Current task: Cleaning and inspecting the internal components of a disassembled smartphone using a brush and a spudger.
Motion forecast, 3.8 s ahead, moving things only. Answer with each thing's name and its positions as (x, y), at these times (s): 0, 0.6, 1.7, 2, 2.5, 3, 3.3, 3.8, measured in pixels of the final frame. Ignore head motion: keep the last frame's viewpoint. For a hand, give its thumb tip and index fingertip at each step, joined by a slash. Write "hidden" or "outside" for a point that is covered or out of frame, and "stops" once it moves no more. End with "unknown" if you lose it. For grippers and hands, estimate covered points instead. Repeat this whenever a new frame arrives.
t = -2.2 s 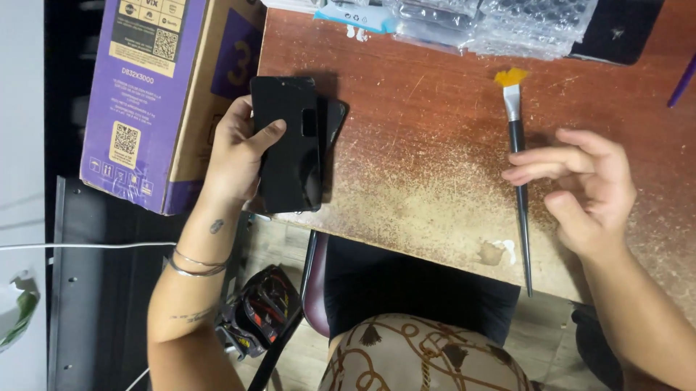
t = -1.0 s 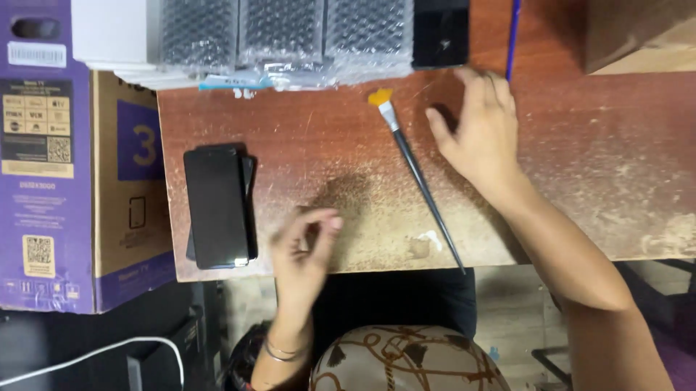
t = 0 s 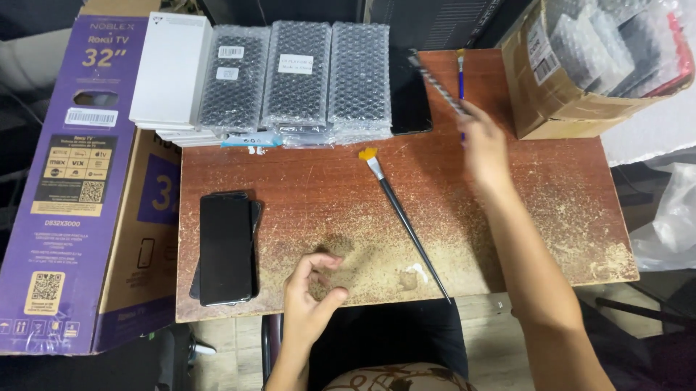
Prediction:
disassembled phone frame with orange flex cable: (444, 90) (322, 240) (326, 237) (319, 238) (325, 235) stops
black-handled brush: (405, 220) (405, 220) (455, 191) (487, 222) (443, 288) (438, 288) (448, 285) (435, 299)
left hand: (346, 289)/(337, 265) (341, 244)/(338, 240) (335, 250)/(334, 237) (325, 253)/(320, 241) (331, 252)/(325, 241) (336, 252)/(327, 240) (335, 252)/(326, 240) (332, 252)/(316, 235)
right hand: (461, 121)/(457, 104) (393, 275)/(407, 247) (471, 245)/(471, 209) (521, 263)/(508, 248) (486, 310)/(475, 317) (422, 270)/(411, 278) (427, 272)/(421, 284) (421, 289)/(411, 290)

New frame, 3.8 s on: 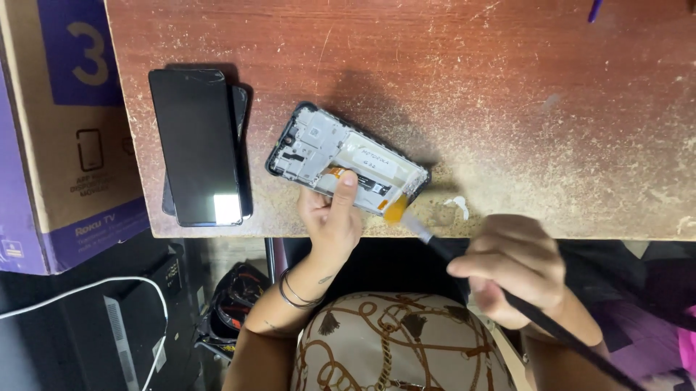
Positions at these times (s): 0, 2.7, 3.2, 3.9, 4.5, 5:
disassembled phone frame with orange flex cable: (348, 162) (345, 160) (342, 164) (339, 164) (329, 168) (330, 169)
black-handled brush: (500, 295) (480, 90) stops
blue-handled brush: (595, 10) (521, 80) (505, 76) (448, 158) (552, 151) (535, 169)
left hand: (349, 179)/(328, 149) (339, 174)/(321, 144) (336, 176)/(317, 145) (339, 182)/(321, 154) (330, 187)/(315, 164) (333, 188)/(326, 173)
right hand: (488, 286)/(461, 265) (558, 76)/(569, 56) (498, 78)/(501, 62) (431, 175)/(419, 161) (557, 151)/(536, 148) (487, 172)/(471, 158)

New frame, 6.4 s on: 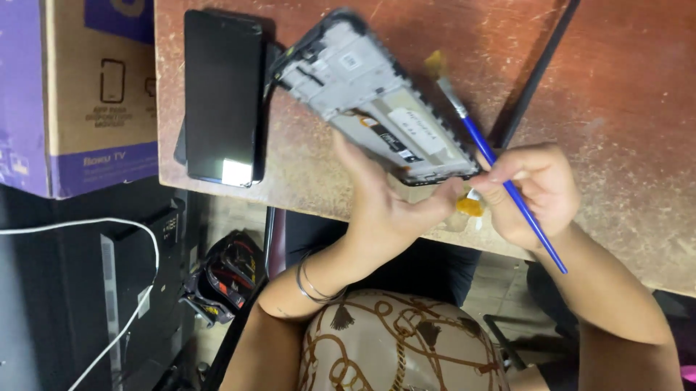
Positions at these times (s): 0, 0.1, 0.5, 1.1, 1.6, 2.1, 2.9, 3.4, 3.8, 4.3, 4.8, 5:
disassembled phone frame with orange flex cable: (377, 102) (378, 99) (392, 85) (399, 84) (402, 88) (407, 86) (387, 109) (386, 107) (387, 108) (386, 103) stops
blue-handled brush: (495, 163) (491, 167) (484, 161) (492, 161) (491, 161) (493, 156) (490, 153) (493, 148) (486, 149) (490, 143) (488, 147) (483, 145)
left hand: (451, 179)/(359, 110) (450, 178)/(358, 106) (455, 173)/(326, 95) (451, 169)/(323, 92) (450, 169)/(326, 89) (446, 166)/(329, 85) (453, 152)/(399, 76) (446, 157)/(399, 84) (450, 151)/(414, 85) (429, 144)/(416, 118) (431, 152)/(422, 139) (428, 148)/(423, 136)
right hand: (477, 184)/(495, 177) (473, 188)/(487, 189) (466, 176)/(475, 178) (475, 172)/(488, 168) (473, 169)/(486, 166) (473, 164)/(491, 159) (471, 158)/(484, 155) (472, 154)/(490, 150) (467, 155)/(481, 152) (468, 148)/(486, 144) (469, 155)/(486, 148) (463, 157)/(482, 150)

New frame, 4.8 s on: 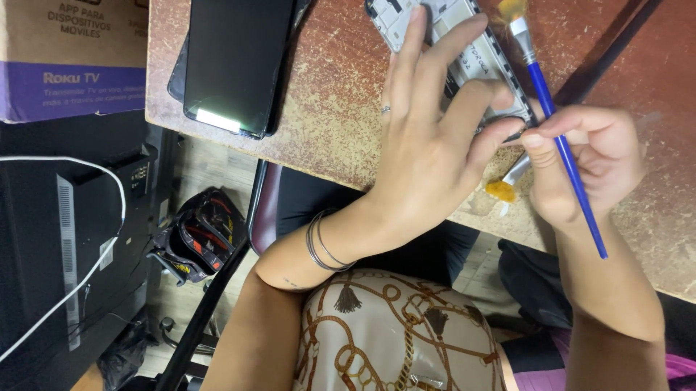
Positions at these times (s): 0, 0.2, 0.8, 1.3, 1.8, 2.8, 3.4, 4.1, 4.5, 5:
disassembled phone frame with orange flex cable: (451, 54) (452, 53) (467, 71) (484, 152) (476, 154) (475, 158) (578, 165) (612, 159) (614, 162) (607, 161)
blue-handled brush: (555, 125) (548, 123) (586, 122) outside (681, 137) (650, 175) outside (690, 156) outside (692, 159)
left hand: (517, 121)/(496, 104) (512, 115)/(501, 101) (516, 114)/(503, 50) (498, 144)/(476, 124) (491, 146)/(463, 138) (490, 147)/(462, 141) (564, 153)/(568, 99) (641, 119)/(683, 99) (610, 113)/(658, 106) (609, 115)/(668, 107)
right hand: (529, 132)/(550, 127) (522, 134)/(545, 128) (555, 119)/(577, 120) outside/(677, 148) outside/(654, 133) (640, 154)/(590, 162) outside/(670, 94) (655, 135)/(655, 102) (675, 127)/(668, 97) (662, 130)/(654, 102)

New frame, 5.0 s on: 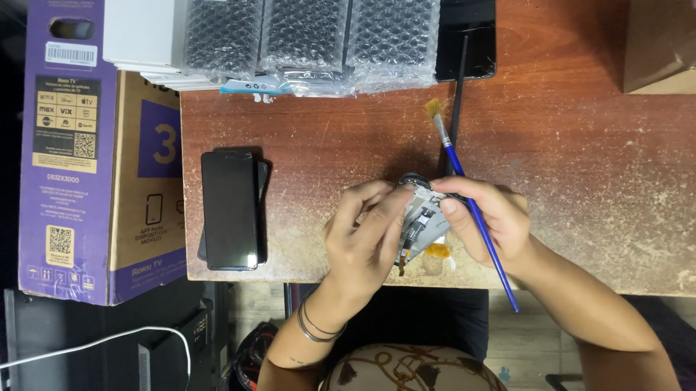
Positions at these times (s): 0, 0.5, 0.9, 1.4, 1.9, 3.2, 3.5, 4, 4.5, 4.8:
disassembled phone frame with orange flex cable: (416, 223) (417, 220) (416, 221) (417, 220) (415, 226) (410, 227) (411, 225) (411, 227) (408, 241) (407, 245)
blue-handled brush: (472, 203) (470, 202) (470, 201) (469, 200) (471, 203) (463, 205) (464, 202) (461, 207) (462, 225) (464, 229)
left hand: (394, 202)/(409, 192) (395, 203)/(412, 194) (396, 203)/(412, 196) (399, 202)/(412, 193) (388, 199)/(411, 197) (383, 207)/(403, 200) (388, 203)/(396, 196) (408, 205)/(412, 194) (406, 222)/(417, 211) (402, 228)/(419, 215)
right hand: (447, 194)/(432, 182) (448, 194)/(432, 182) (447, 193)/(431, 182) (448, 191)/(432, 181) (444, 193)/(430, 185) (438, 196)/(425, 188) (438, 195)/(424, 183) (437, 205)/(426, 193) (439, 232)/(428, 229) (440, 236)/(431, 234)

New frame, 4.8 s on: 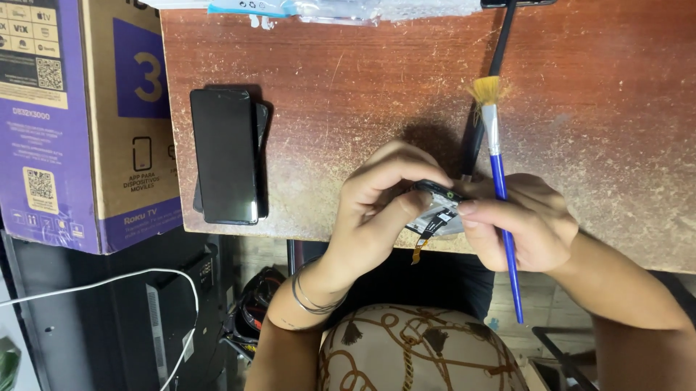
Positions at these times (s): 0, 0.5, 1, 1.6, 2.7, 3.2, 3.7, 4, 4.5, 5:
disassembled phone frame with orange flex cable: (432, 213) (413, 228) (417, 259) (416, 257) (418, 250) (413, 242) (412, 246) (410, 249) (408, 248) (400, 247)
blue-handled brush: (501, 198) (506, 222) (507, 269) (505, 265) (500, 251) (502, 244) (502, 254) (497, 261) (495, 259) (490, 259)
left hand: (428, 193)/(451, 179) (419, 216)/(436, 205) (412, 246)/(424, 240) (405, 241)/(422, 227) (397, 227)/(405, 210) (396, 230)/(392, 219) (386, 238)/(400, 221) (386, 240)/(404, 225) (391, 234)/(397, 229) (382, 241)/(394, 229)
right hand: (470, 204)/(461, 201) (460, 227)/(466, 223) (454, 265)/(481, 278) (456, 256)/(483, 269) (454, 239)/(475, 251) (455, 231)/(479, 244) (454, 246)/(475, 262) (449, 249)/(471, 265) (445, 249)/(468, 264) (443, 250)/(464, 266)

